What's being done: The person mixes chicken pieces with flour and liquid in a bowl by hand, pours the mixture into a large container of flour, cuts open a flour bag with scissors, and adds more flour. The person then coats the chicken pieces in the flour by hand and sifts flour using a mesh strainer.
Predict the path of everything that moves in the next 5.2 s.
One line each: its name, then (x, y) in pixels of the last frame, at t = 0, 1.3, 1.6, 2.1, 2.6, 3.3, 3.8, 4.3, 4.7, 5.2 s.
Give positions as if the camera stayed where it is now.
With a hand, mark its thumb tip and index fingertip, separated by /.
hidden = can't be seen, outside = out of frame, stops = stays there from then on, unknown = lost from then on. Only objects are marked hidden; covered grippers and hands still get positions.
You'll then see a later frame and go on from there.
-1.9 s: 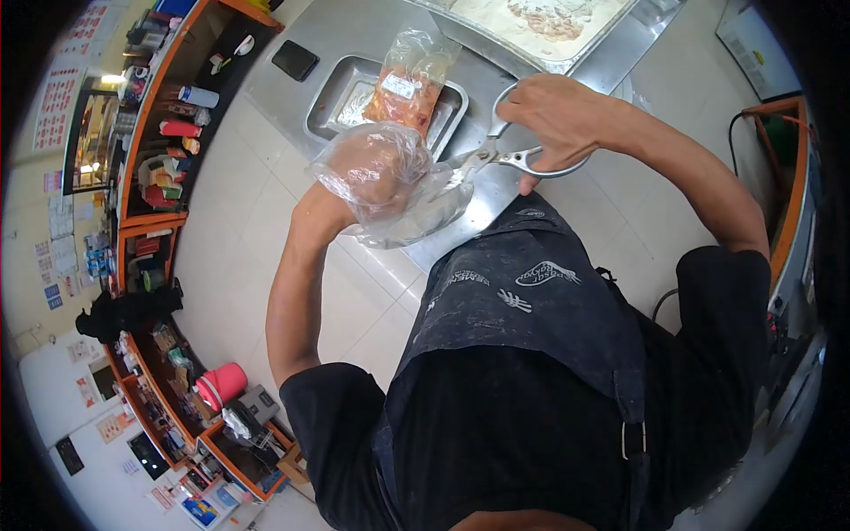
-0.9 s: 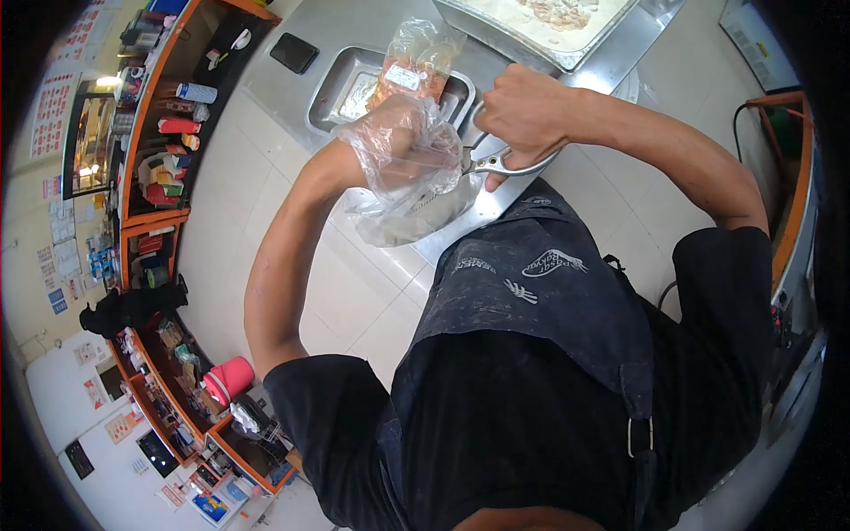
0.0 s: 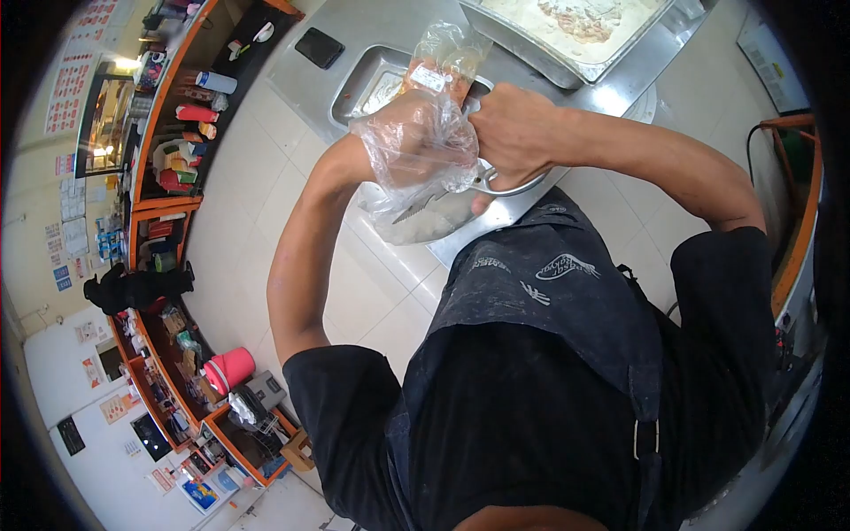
metal scissors: (475, 182) (571, 124) stops
clear bag of flour: (425, 215) (448, 207) (448, 207) (460, 190) (667, 103) hidden hidden hidden hidden hidden
strip of clear plastic: hidden (441, 71) (546, 107) (695, 128) hidden hidden hidden hidden hidden hidden
left hand: (441, 162)/(465, 151) (363, 60)/(358, 54) (474, 190)/(423, 128) (403, 196)/(393, 179) (600, 29)/outside unknown
right hand: (487, 207)/(508, 139) (511, 106)/(516, 61) (561, 129)/(558, 125) (705, 143)/(698, 140) outside outside unknown

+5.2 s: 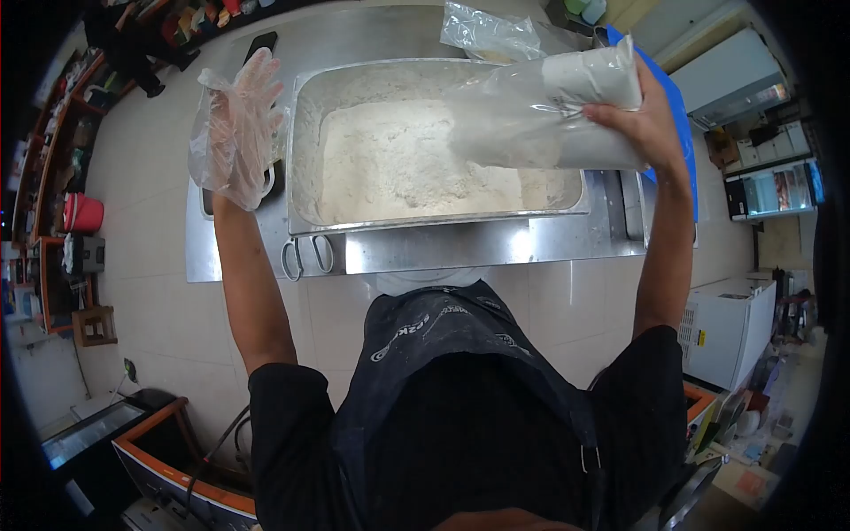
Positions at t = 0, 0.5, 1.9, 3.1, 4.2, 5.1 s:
clear bag of flour: (564, 113) (578, 129) (622, 180) (603, 185) (603, 185) hidden
flat clear plastic bag: (489, 32) (489, 32) (489, 32) outside (741, 229) (744, 343)
round metal mixing bowl: (494, 53) (494, 53) (494, 53) (495, 45) (756, 296) (744, 368)
left hand: (209, 90)/(264, 59) (220, 92)/(275, 65) (653, 155)/(642, 150) outside (750, 288)/(755, 276) (760, 358)/(761, 358)
right hand: (594, 104)/(603, 60) (599, 121)/(612, 87) (630, 236)/(625, 219) (526, 48)/(530, 51) (751, 306)/(751, 297) (736, 373)/(734, 375)

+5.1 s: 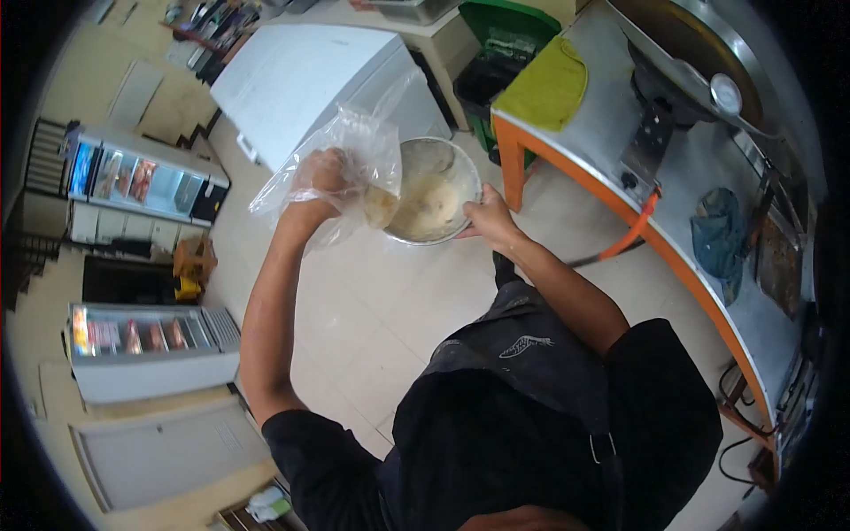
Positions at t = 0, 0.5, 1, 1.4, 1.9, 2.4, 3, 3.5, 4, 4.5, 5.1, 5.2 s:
flat clear plastic bag: (352, 166) (412, 27) (504, 93) stops
round metal mixing bowl: (428, 191) (467, 49) (499, 54) (374, 37) (333, 50) stops
left hand: (355, 182)/(347, 171) (385, 7)/outside (460, 34)/(463, 30) outside outside outside outside outside outside (419, 9)/(427, 3) outside outside
right hand: (465, 208)/(465, 194) (483, 64)/(493, 58) (489, 66)/(510, 68) (389, 27)/(395, 25) outside outside outside outside outside outside outside (445, 2)/outside

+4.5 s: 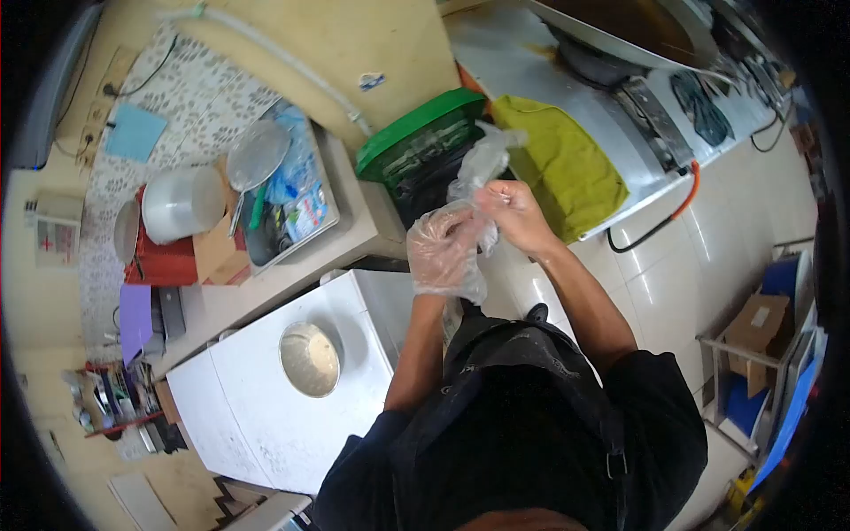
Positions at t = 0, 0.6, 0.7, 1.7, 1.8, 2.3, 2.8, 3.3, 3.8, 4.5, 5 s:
clear disposable glove: (483, 173) (448, 174) (460, 176) (754, 313) (765, 308) (807, 286) hidden hidden hidden hidden hidden
left hand: (480, 231)/(469, 210) (276, 229)/(271, 228) (273, 230)/(267, 228) (767, 296)/(773, 279) (792, 280)/(794, 265) (814, 283)/(813, 279) unknown
right hand: (474, 195)/(483, 209) (465, 182)/(469, 157) (489, 186)/(490, 162) (767, 332)/(762, 340) (778, 322)/(772, 335) (813, 278)/(810, 290) unknown

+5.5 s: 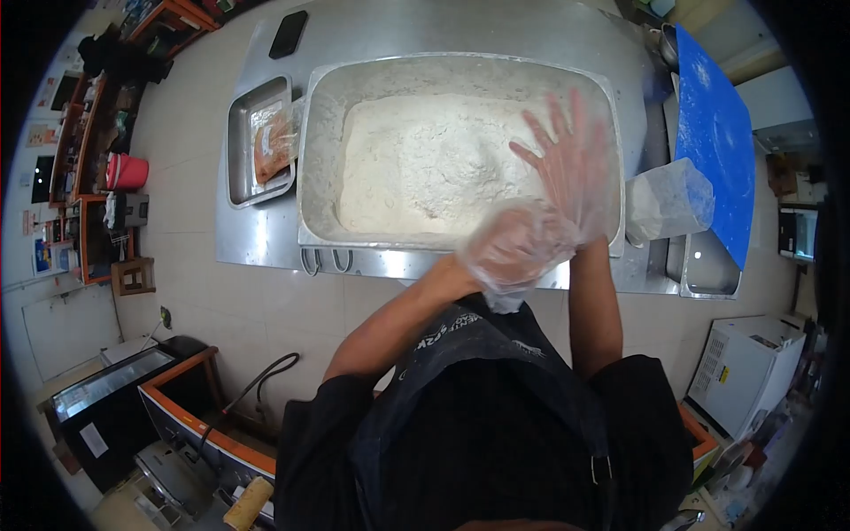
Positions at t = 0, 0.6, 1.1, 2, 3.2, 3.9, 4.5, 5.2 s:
left hand: (546, 259)/(559, 238) (426, 93)/(436, 117) (419, 82)/(419, 106) (417, 103)/(392, 103) (447, 132)/(429, 121) (433, 94)/(433, 109) (438, 200)/(448, 174) (419, 124)/(414, 133)
right hand: (617, 129)/(559, 97) (514, 107)/(501, 116) (485, 77)/(470, 100) (477, 95)/(490, 96) (456, 105)/(448, 115) (490, 141)/(475, 142) (484, 132)/(458, 142) (460, 131)/(457, 137)

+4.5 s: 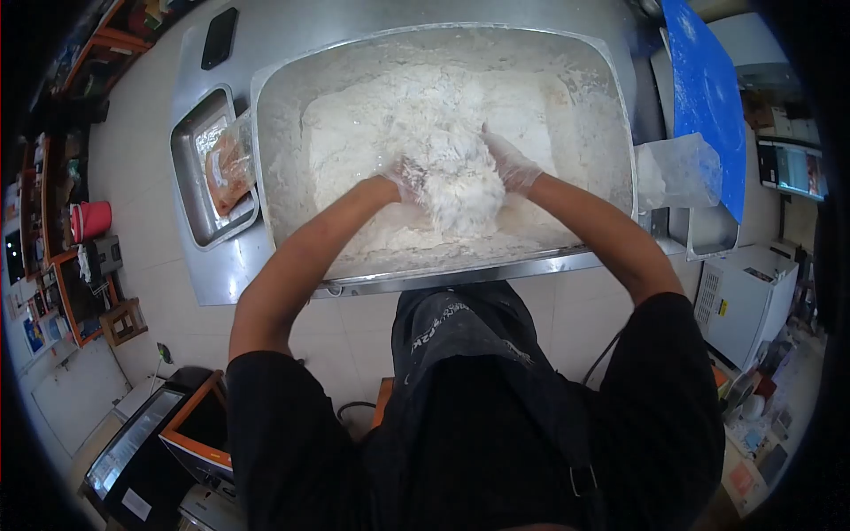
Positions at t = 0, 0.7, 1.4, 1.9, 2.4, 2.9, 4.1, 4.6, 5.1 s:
left hand: (428, 200)/(432, 166) (399, 126)/(389, 131) (396, 154)/(359, 127) (374, 146)/(381, 135) (384, 213)/(364, 202) (416, 191)/(401, 160) (399, 217)/(395, 194) (395, 209)/(396, 164) (358, 198)/(345, 175)
right hand: (473, 119)/(442, 131) (450, 126)/(442, 128) (451, 139)/(457, 117) (421, 133)/(420, 131) (490, 197)/(493, 178) (437, 197)/(423, 172) (416, 193)/(422, 161) (442, 190)/(422, 134) (424, 133)/(396, 112)

